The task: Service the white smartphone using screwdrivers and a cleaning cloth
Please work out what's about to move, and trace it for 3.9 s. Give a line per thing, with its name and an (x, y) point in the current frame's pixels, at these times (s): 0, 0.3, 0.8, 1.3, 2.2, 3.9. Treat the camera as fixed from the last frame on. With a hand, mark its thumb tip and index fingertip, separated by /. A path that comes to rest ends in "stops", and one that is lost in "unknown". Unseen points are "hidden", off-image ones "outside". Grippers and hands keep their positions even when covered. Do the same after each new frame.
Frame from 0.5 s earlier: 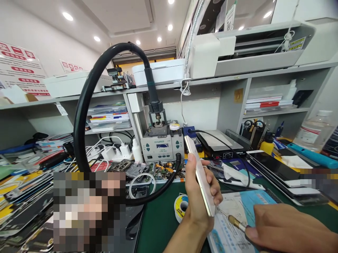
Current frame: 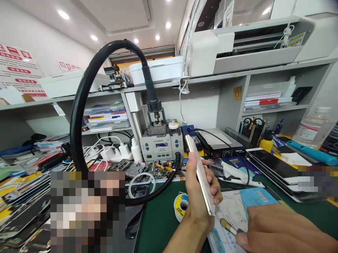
white smartphone: (201, 175) (204, 176) (192, 168) (185, 168) hidden hidden
grey electric screwdriver: hidden hidden (269, 208) (273, 215) (259, 184) (263, 206)
left hand: (189, 153)/(208, 163) (191, 152)/(205, 162) (178, 155)/(190, 157) (171, 153)/(191, 156) unknown

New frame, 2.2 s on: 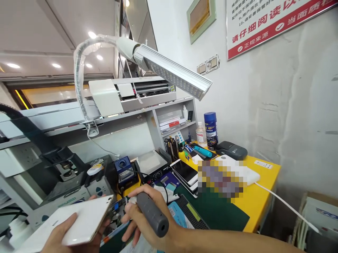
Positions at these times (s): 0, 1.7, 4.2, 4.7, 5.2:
grey electric screwdriver: (149, 212) (139, 242) (43, 189) (41, 186) (32, 189)
right hand: (124, 203)/(128, 195) (118, 240)/(109, 233) unknown

